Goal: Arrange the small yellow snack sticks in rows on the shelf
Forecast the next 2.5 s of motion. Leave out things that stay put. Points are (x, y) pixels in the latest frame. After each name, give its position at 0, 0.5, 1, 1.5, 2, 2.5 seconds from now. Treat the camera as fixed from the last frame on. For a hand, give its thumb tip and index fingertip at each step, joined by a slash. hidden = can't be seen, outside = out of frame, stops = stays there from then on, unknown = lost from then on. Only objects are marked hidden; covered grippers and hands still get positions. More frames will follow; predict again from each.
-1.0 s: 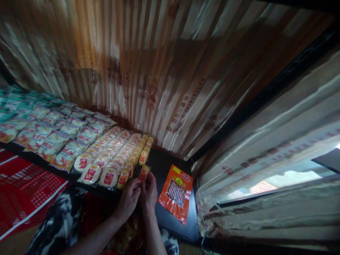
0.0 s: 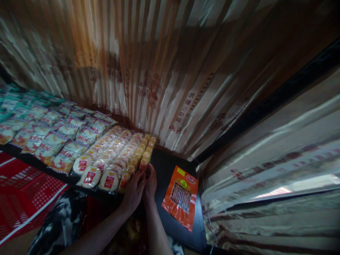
left hand: (144, 181)/(145, 173) (144, 180)/(145, 172) (144, 181)/(146, 174) (145, 181)/(147, 175) (145, 182)/(147, 175) (143, 196)/(147, 190)
right hand: (145, 172)/(148, 164) (145, 171)/(147, 164) (146, 174)/(146, 167) (147, 175)/(146, 167) (147, 177)/(147, 168) (146, 192)/(144, 181)

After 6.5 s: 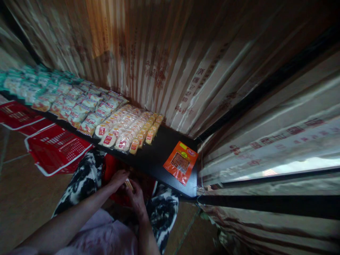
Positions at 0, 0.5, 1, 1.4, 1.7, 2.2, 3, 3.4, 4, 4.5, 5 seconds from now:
small yellow snack stick packet: (129, 184) (129, 183) (130, 182) (132, 183) (134, 181) (137, 184) (135, 184) (133, 183) (134, 182) (136, 182) (141, 172)
right hand: (127, 187)/(127, 180) (130, 185)/(129, 180) (132, 185)/(131, 180) (137, 186)/(134, 182) (140, 182)/(133, 180) (143, 184)/(142, 180) (141, 181)/(137, 176) (139, 183)/(137, 175) (133, 185)/(135, 177) (135, 183)/(136, 178) (141, 179)/(143, 172)

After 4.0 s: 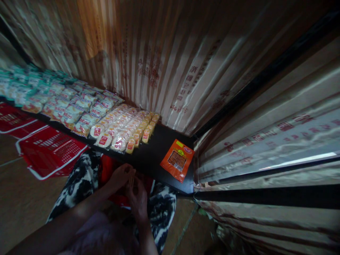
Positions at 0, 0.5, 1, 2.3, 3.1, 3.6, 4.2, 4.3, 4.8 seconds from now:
small yellow snack stick packet: (131, 182) (133, 181) (138, 172) (147, 147) (147, 141) (147, 140) (147, 138) stops
left hand: (133, 170)/(133, 171) (135, 170)/(134, 170) (131, 168)/(134, 168) (140, 157)/(145, 152) (139, 152)/(146, 145) (140, 150)/(146, 144) stops
right hand: (130, 185)/(132, 177) (132, 183)/(132, 177) (137, 178)/(140, 171) (150, 150)/(151, 147) (148, 143)/(149, 139) (147, 142)/(148, 138) (148, 136)/(152, 133) (148, 136)/(152, 133) (151, 131)/(154, 129)

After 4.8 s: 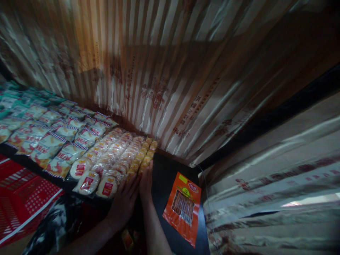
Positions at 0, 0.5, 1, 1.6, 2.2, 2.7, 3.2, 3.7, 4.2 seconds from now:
small yellow snack stick packet: (143, 169) (143, 169) (140, 175) stops
left hand: (133, 194)/(143, 184) (136, 196)/(142, 185) (137, 196)/(144, 184) (137, 196)/(143, 185) (138, 201)/(142, 194) (131, 210)/(137, 201) outside/(118, 241) outside/(105, 251) (99, 254)/(103, 250)
right hand: (149, 168)/(151, 161) (152, 162)/(152, 156) (155, 155)/(155, 150) (158, 156)/(158, 152) (145, 203)/(145, 191) (135, 213)/(136, 200) outside/(114, 243) (124, 254)/(123, 237) (127, 252)/(124, 243)

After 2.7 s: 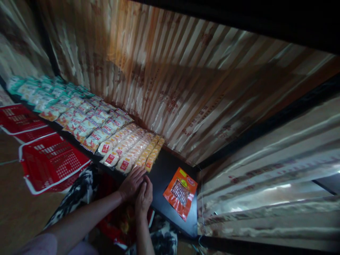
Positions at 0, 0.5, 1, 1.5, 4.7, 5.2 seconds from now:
left hand: (142, 183)/(146, 178) (116, 217)/(126, 207) (111, 217)/(114, 214) (111, 214)/(113, 214) (123, 228)/(126, 226) (119, 233)/(125, 229)
right hand: (145, 184)/(145, 178) (127, 216)/(125, 205) (129, 218)/(129, 208) (131, 218)/(129, 213) (124, 220)/(122, 214) (123, 215)/(121, 216)

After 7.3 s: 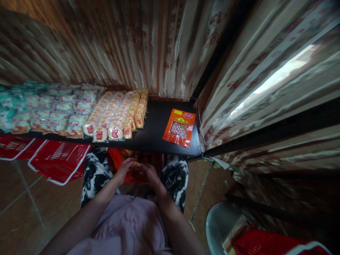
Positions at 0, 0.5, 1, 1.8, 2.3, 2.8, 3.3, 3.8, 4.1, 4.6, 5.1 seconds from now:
left hand: (134, 163)/(136, 160) (134, 162)/(135, 158) (134, 164)/(136, 157) (136, 164)/(139, 154) (137, 163)/(138, 153) (138, 163)/(137, 158) stops

